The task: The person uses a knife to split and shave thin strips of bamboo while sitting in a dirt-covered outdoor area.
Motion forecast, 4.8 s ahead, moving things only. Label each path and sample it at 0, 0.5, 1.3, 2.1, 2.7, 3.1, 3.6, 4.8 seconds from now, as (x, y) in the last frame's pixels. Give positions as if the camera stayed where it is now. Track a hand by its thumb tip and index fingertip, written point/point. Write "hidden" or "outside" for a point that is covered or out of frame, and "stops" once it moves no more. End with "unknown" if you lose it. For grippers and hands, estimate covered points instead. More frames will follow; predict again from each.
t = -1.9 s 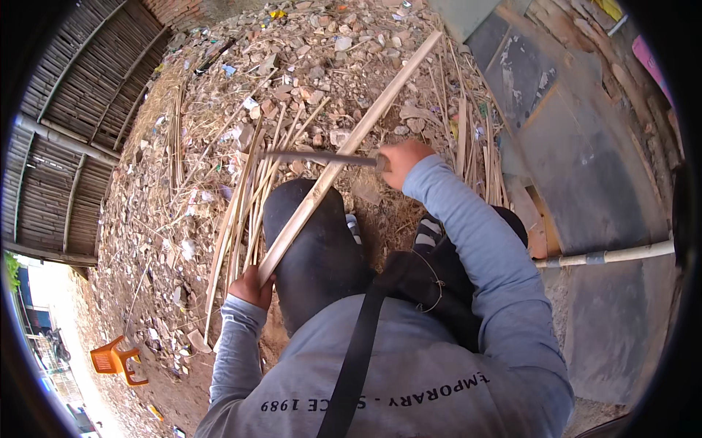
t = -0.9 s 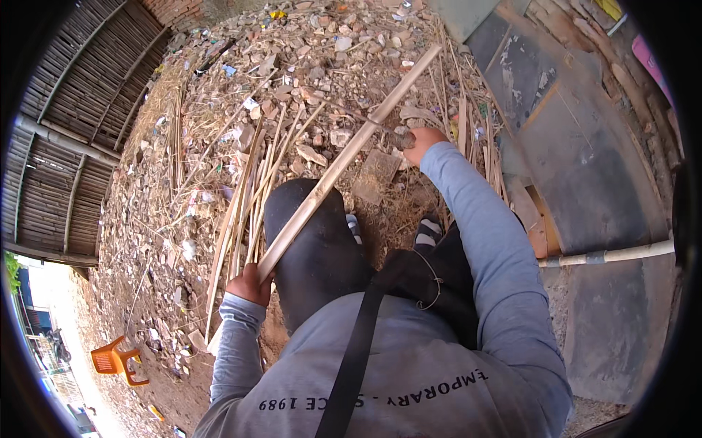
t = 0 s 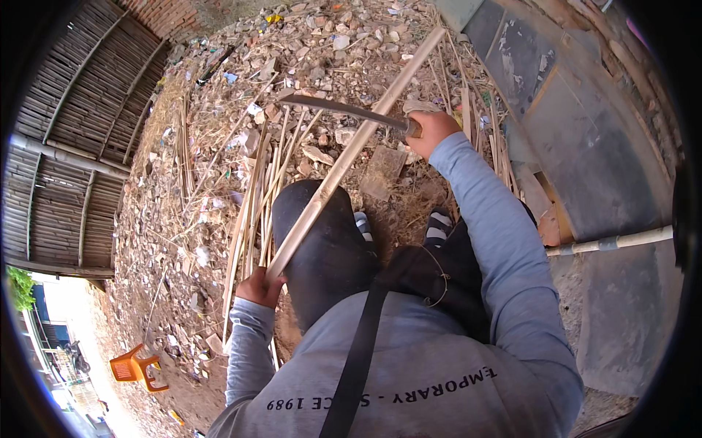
long flat bamboo strip: (340, 169) (349, 173) (351, 167) (348, 163) (341, 161) (349, 163) (348, 176) (348, 145)
long knife with wooden handle: (356, 112) (351, 126) (343, 134) (341, 137) (340, 155) (338, 178) (378, 109) (385, 85)
right hand: (411, 140)/(413, 123) (411, 142)/(410, 128) (402, 148)/(406, 137) (397, 150)/(407, 141) (400, 158)/(402, 144) (403, 163)/(402, 151) (417, 140)/(419, 130) (417, 127)/(424, 118)

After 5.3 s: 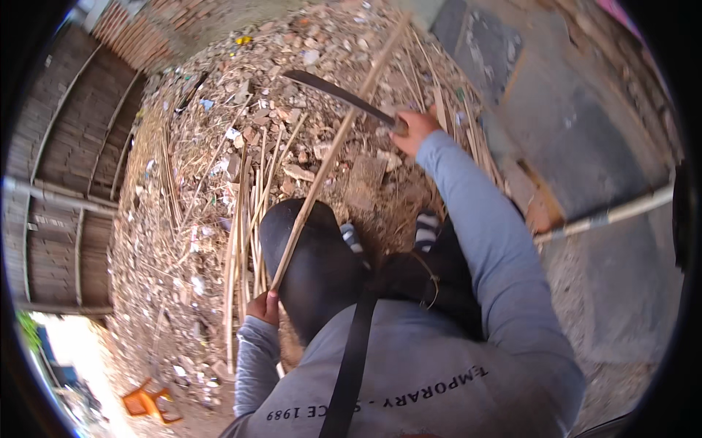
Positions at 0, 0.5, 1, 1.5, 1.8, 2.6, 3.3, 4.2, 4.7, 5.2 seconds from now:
long flat bamboo strip: (327, 164) (325, 168) (327, 159) (328, 167) (326, 178) (324, 192) (324, 191) (332, 198) (332, 196) (329, 188)
long knife with wooden handle: (351, 100) (335, 128) (320, 143) (319, 152) (313, 176) (319, 162) (342, 113) (316, 175) (332, 144) (330, 133)
left hand: (272, 291)/(275, 300) (280, 290)/(281, 303) (267, 290)/(271, 307) (274, 288)/(275, 302) (278, 287)/(275, 303) (272, 290)/(269, 305) (271, 289)/(268, 304) (281, 304)/(287, 321) stops
right hand: (392, 133)/(397, 122) (387, 148)/(392, 132) (368, 153)/(372, 137) (375, 162)/(377, 145) (367, 181)/(370, 160) (376, 169)/(378, 154) (387, 146)/(391, 131) (374, 175)/(374, 162) (381, 162)/(382, 148) (383, 152)/(385, 144)

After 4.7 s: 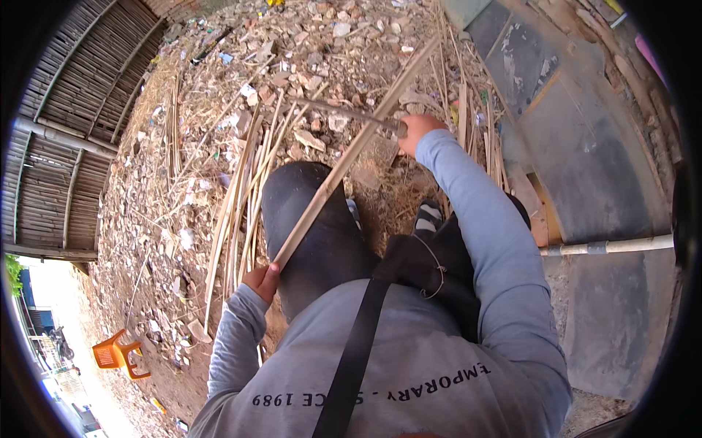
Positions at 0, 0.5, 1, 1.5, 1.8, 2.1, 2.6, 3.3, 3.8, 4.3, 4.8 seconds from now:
long flat bamboo strip: (342, 166) (341, 158) (347, 160) (347, 171) (347, 167) (351, 167) (335, 153) (334, 149) (341, 157) (340, 156) (340, 167)
long knife with wooden handle: (353, 114) (354, 102) (377, 94) (342, 134) (385, 99) (415, 83) (395, 82) (365, 90) (356, 100) (341, 121) (371, 104)
left hand: (273, 263)/(276, 286) (271, 264)/(273, 285) (270, 269)/(268, 284) (270, 270)/(264, 286) (273, 268)/(267, 283) (272, 266)/(263, 279) (272, 263)/(268, 269) (283, 269)/(262, 262) (278, 274)/(263, 281) (279, 273)/(265, 282) (272, 272)/(262, 275)
right hand: (400, 141)/(402, 128) (403, 132)/(406, 124) (419, 125)/(423, 112) (404, 143)/(405, 135) (422, 127)/(424, 119) (434, 114)/(445, 105) (417, 123)/(423, 108) (416, 124)/(422, 110) (413, 130)/(415, 112) (407, 136)/(408, 119) (408, 135)/(411, 123)

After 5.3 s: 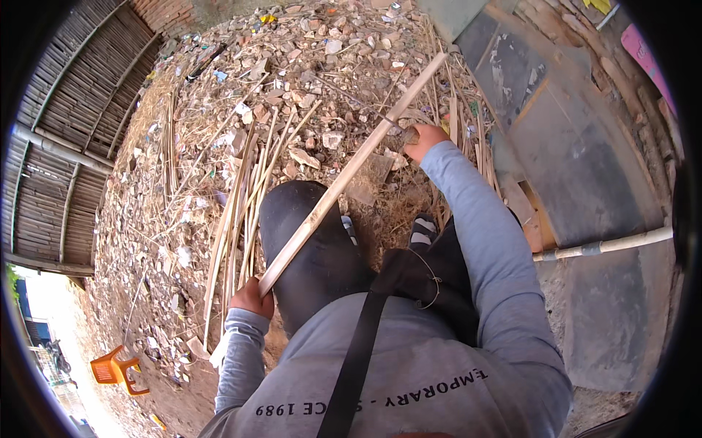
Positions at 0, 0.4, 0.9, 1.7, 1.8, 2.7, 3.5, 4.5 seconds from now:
long flat bamboo strip: (336, 188) (338, 180) (337, 175) (335, 177) (331, 182) (326, 188) (323, 189) (315, 185)
long knife with wooden handle: (375, 113) (338, 142) (353, 124) (341, 154) (338, 156) (353, 143) (363, 119) (332, 145)
right hand: (408, 145)/(413, 132) (399, 159)/(400, 144) (400, 150)/(412, 139) (396, 167)/(398, 156) (395, 168)/(395, 156) (388, 156)/(393, 152) (399, 151)/(402, 147) (381, 165)/(385, 153)

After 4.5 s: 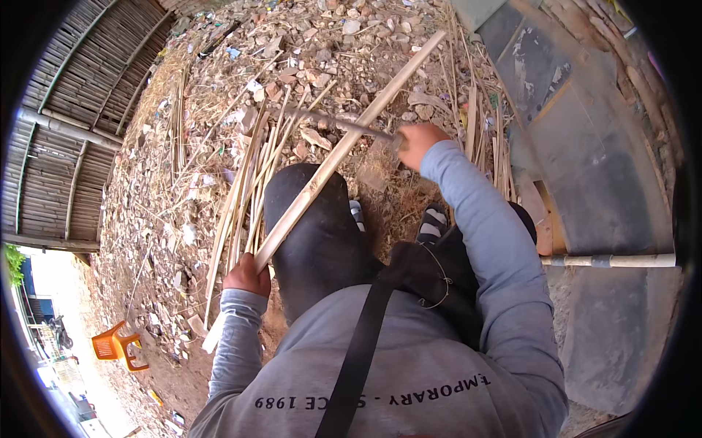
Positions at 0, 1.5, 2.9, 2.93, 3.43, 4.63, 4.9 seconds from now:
long knife with wooden handle: (349, 126) (342, 103) (327, 97) (328, 98) (320, 103) (319, 133) (345, 130)
left hand: (260, 268)/(251, 267) (258, 256)/(245, 245) (271, 246)/(263, 231) (284, 247)/(278, 233) (426, 263)/(441, 257) (275, 258)/(255, 261) (276, 263)/(261, 271)
right hand: (400, 151)/(404, 139) (375, 159)/(378, 151) (355, 164)/(353, 154) (356, 164)/(353, 154) (356, 169)/(352, 157) (371, 168)/(370, 145) (401, 152)/(408, 139)

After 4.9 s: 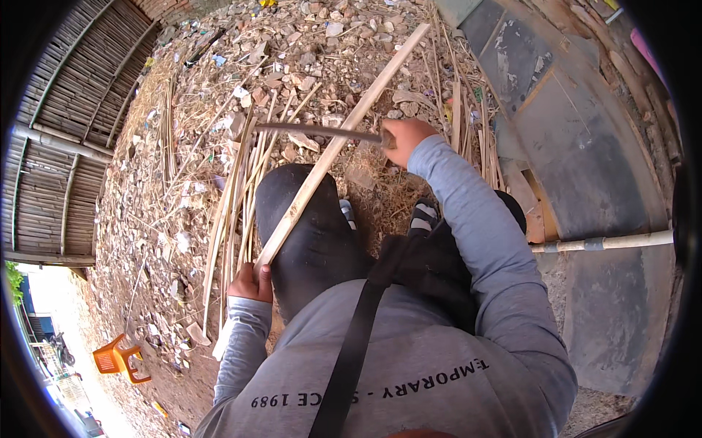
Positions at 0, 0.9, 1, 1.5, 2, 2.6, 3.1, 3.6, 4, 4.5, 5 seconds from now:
long flat bamboo strip: (319, 170) (318, 176) (314, 182) (314, 178) (317, 173) (323, 177) (310, 184) (314, 180) (305, 180) stops
long knife with wooden handle: (329, 131) (349, 121) (377, 102) (359, 95) (338, 116) (404, 83) (423, 76) (387, 93) (358, 99) (335, 126) (356, 121)
left hand: (269, 265)/(255, 274) (261, 261)/(246, 271) (262, 257)/(247, 267) (258, 261)/(242, 269) (259, 261)/(244, 270) (257, 261)/(241, 270) (239, 277)/(225, 288) (243, 276)/(229, 282) (236, 276)/(222, 283) (236, 275)/(222, 281) (231, 278)/(219, 285)
right hand: (385, 149)/(390, 136) (395, 141)/(398, 127) (406, 130)/(409, 120) (405, 133)/(405, 124) (403, 131)/(405, 122) (424, 119)/(426, 110) (427, 115)/(436, 106) (411, 130)/(412, 118) (411, 132)/(409, 120) (399, 135)/(399, 126) (404, 137)/(402, 126)

